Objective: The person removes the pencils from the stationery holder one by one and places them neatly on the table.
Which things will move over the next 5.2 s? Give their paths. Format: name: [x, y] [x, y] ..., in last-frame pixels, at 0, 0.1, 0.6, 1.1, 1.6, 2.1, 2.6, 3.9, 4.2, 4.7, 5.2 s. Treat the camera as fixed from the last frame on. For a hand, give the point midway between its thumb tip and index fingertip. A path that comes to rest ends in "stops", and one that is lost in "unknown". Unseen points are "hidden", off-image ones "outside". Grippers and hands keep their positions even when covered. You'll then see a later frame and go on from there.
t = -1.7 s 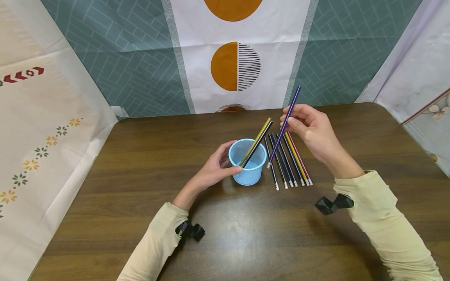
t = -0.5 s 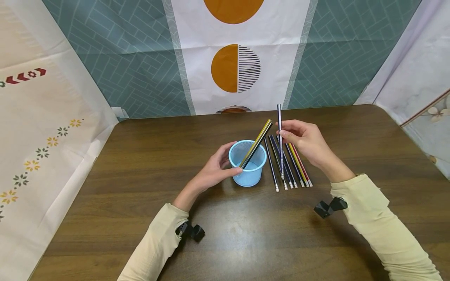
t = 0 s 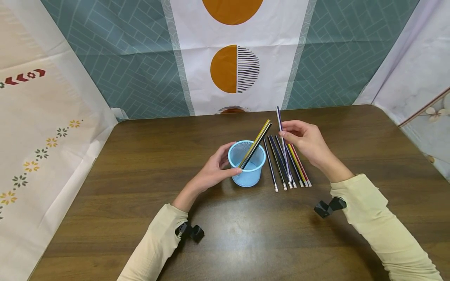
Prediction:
purple pencil: [283, 144] [284, 145] [290, 146] [295, 146] [299, 148] [303, 149] [303, 153] [303, 157] stops
right hand: [279, 130] [279, 130] [283, 131] [287, 131] [292, 132] [295, 135] [295, 139] [295, 144] stops

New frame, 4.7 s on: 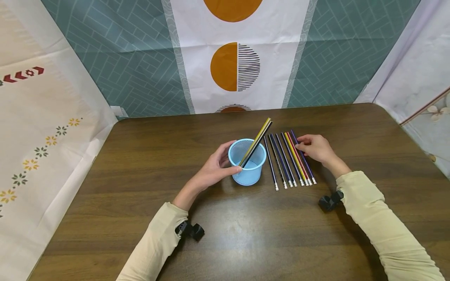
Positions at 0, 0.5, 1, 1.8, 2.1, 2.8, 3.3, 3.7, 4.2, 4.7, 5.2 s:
right hand: [295, 144] [296, 144] [297, 142] [291, 134] [284, 134] [274, 136] [266, 138] [262, 141] [259, 142] [258, 141] [261, 137]

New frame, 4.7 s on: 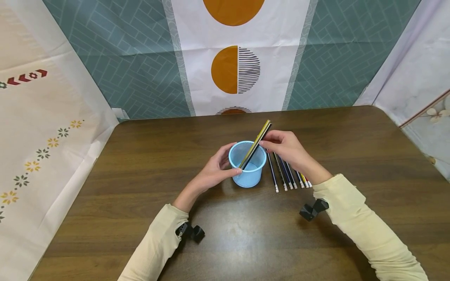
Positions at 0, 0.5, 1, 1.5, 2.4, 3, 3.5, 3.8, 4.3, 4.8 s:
black striped pencil: [257, 146] [259, 146] [262, 144] [263, 142] [268, 137] [271, 129] [277, 121] [280, 120] [282, 130] [283, 136]
right hand: [259, 143] [261, 138] [263, 135] [264, 133] [270, 125] [274, 118] [281, 110] [283, 107] [282, 114] [282, 120]

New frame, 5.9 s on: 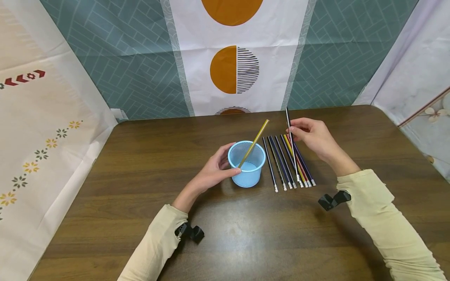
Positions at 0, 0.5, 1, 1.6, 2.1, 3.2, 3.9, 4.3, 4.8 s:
black striped pencil: [292, 144] [301, 146] [306, 149] [312, 152] [310, 155] stops
right hand: [289, 126] [293, 129] [298, 131] [302, 135] [301, 137] [299, 142] stops

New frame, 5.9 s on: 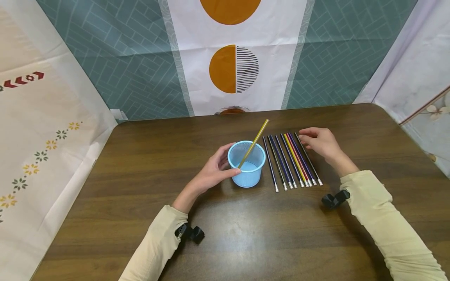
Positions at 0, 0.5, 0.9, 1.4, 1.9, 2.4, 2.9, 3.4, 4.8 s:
yellow pencil: [253, 144] [253, 144] [253, 144] [253, 144] [253, 144] [253, 144] [253, 144] [255, 142] [269, 128]
right hand: [299, 134] [289, 134] [279, 135] [269, 137] [258, 140] [254, 141] [253, 140] [256, 137] [270, 121]

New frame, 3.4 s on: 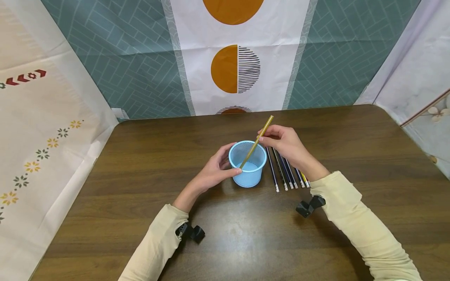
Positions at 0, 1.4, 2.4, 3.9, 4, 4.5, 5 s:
yellow pencil: [256, 142] [270, 128] [292, 117] [302, 136] [303, 136] [310, 139] [316, 143]
right hand: [257, 137] [271, 121] [293, 106] [296, 122] [296, 122] [302, 122] [307, 127]

